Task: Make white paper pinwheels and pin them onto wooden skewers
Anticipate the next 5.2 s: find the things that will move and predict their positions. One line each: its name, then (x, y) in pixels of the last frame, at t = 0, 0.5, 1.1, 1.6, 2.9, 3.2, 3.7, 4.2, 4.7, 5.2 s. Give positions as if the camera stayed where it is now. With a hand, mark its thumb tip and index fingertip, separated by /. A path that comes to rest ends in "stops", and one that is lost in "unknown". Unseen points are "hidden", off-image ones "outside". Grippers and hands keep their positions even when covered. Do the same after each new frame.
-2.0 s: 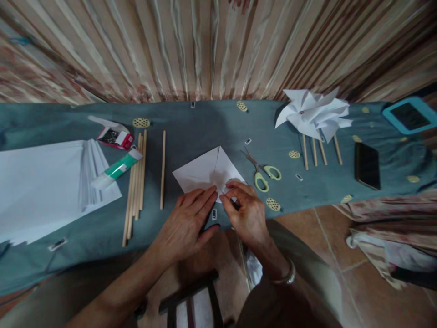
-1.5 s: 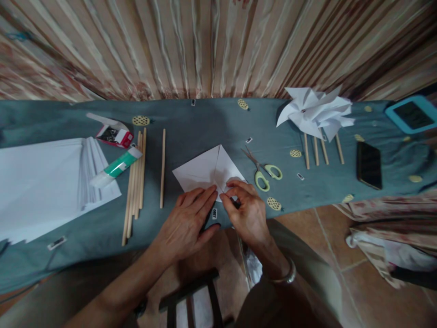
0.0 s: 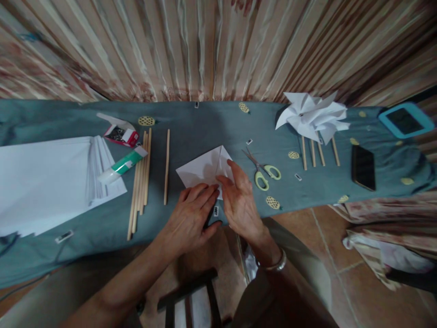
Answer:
white paper square folded into a pinwheel: (210, 175) (212, 175) (210, 186) (203, 185) stops
left hand: (218, 221)/(220, 193) (219, 220)/(220, 194) (200, 206)/(204, 183) (191, 204)/(204, 190) (190, 200)/(199, 190) (192, 197)/(199, 190) (203, 201)/(205, 188) (204, 200)/(206, 187) (202, 195)/(206, 187) (191, 191)/(200, 185)
right hand: (228, 187)/(217, 176) (239, 175)/(236, 162) (235, 190)/(234, 173) (234, 205)/(223, 197) (215, 187)/(210, 175) (214, 187)/(209, 174) (214, 186)/(208, 175) (213, 187)/(207, 176) (213, 188)/(205, 180) (211, 191)/(199, 187)

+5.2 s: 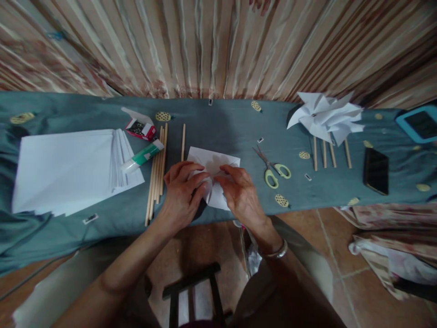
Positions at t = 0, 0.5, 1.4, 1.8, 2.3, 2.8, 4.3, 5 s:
white paper square folded into a pinwheel: (212, 177) (212, 178) (211, 194) (210, 195) (215, 183) (216, 194) stops
left hand: (205, 183)/(212, 178) (201, 193)/(211, 189) (182, 185)/(192, 172) (174, 182)/(183, 172) (170, 178)/(181, 165) (186, 184)/(195, 172) (205, 205)/(211, 204) (208, 204)/(213, 203)
right hand: (223, 185)/(211, 181) (228, 178)/(215, 170) (244, 189)/(240, 180) (228, 194)/(233, 172) (233, 185)/(236, 168) (245, 213)/(236, 198) (236, 212)/(226, 209) (229, 198)/(225, 187)

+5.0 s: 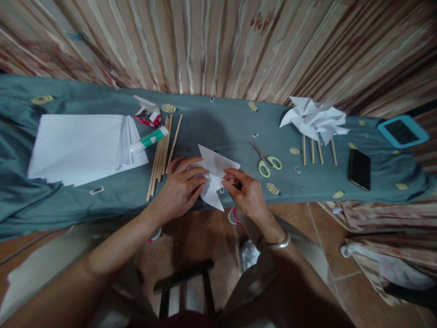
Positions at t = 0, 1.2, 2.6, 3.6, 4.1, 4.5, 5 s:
left hand: (205, 184)/(209, 185) (200, 173)/(204, 172) (214, 187)/(215, 183) (207, 193)/(207, 172) (209, 194)/(209, 178) (209, 197)/(209, 182) (212, 200)/(212, 185)
right hand: (224, 182)/(221, 172) (225, 182)/(221, 172) (226, 183)/(221, 174) (225, 183)/(221, 173) (226, 183)/(222, 173) (226, 186)/(223, 177) (225, 187)/(221, 188)

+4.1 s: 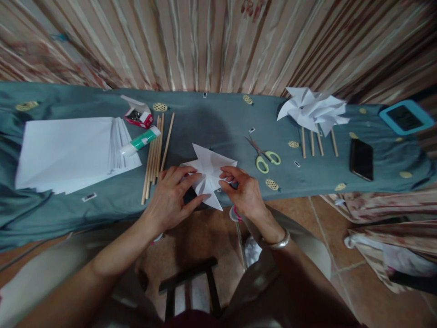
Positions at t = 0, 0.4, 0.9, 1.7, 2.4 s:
left hand: (205, 195)/(205, 178) (205, 198)/(205, 182) (208, 200)/(208, 185) (210, 201)/(211, 186) (216, 201)/(211, 181)
right hand: (223, 182)/(218, 171) (223, 185)/(220, 176) (221, 187)/(217, 187) (220, 184)/(217, 175) (220, 184)/(217, 174)

